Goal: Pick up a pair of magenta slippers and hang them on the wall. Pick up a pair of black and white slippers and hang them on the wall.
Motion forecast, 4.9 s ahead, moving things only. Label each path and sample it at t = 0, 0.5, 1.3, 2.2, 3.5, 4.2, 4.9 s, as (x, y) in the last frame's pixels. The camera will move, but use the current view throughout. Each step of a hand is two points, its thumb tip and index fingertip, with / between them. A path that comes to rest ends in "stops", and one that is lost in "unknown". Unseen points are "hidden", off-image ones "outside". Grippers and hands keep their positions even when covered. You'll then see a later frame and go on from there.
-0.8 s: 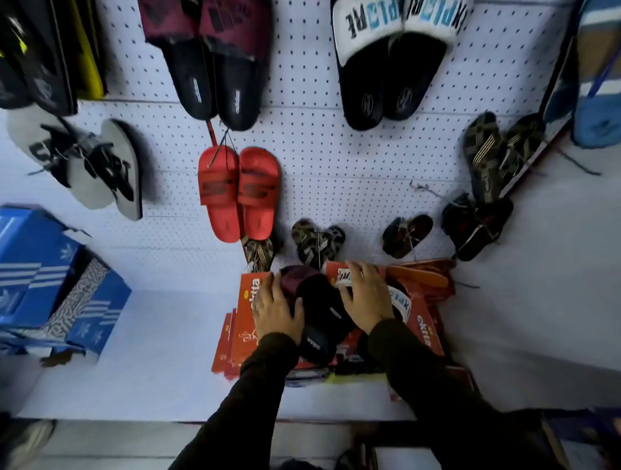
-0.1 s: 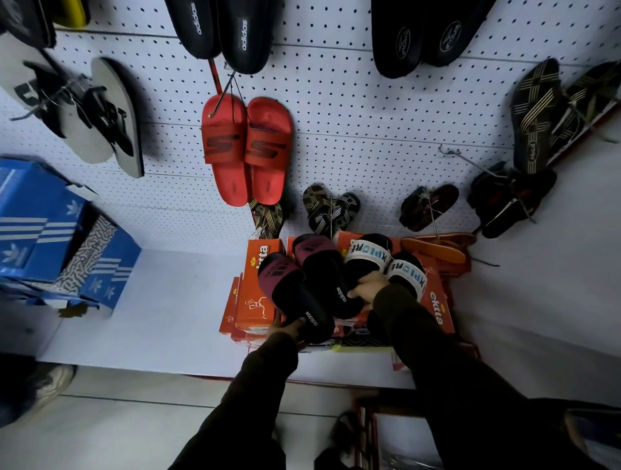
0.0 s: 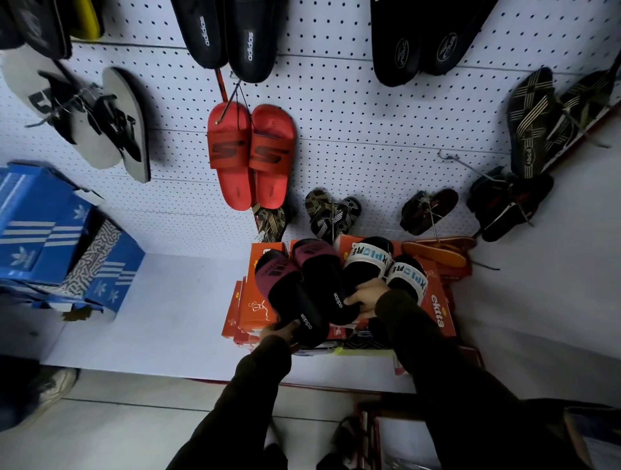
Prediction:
pair of magenta and black Adidas slippers: (309, 292) (278, 217) outside outside stops
pair of black and white Explore slippers: (386, 276) (386, 276) (386, 276) hidden (388, 290) (447, 185) outside
left hand: (302, 324)/(293, 323) (252, 264)/(241, 252) outside (196, 115)/(178, 99) (357, 309)/(348, 308) (390, 238)/(373, 223) (428, 31)/(405, 8)
right hand: (343, 306)/(350, 295) (317, 267)/(317, 246) (243, 34)/outside (265, 115)/(273, 99) (396, 331)/(400, 324) (457, 256)/(472, 233) (585, 34)/outside

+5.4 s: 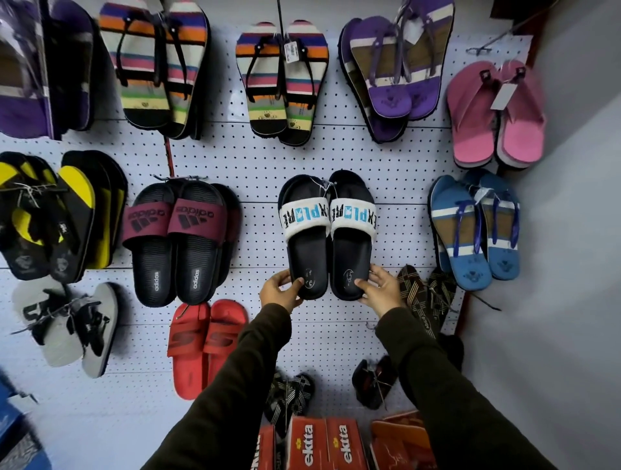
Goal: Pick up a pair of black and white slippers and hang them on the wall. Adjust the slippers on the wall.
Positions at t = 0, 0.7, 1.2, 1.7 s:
pair of black and white Explore slippers: (328, 235) (321, 225) (314, 223) (300, 222)
left hand: (301, 281)/(293, 275) (327, 236)/(311, 205) (252, 233)/(243, 202) (163, 239)/(158, 213)
right hand: (354, 284)/(363, 266) (336, 251)/(345, 211) (284, 242)/(302, 209) (178, 239)/(188, 211)

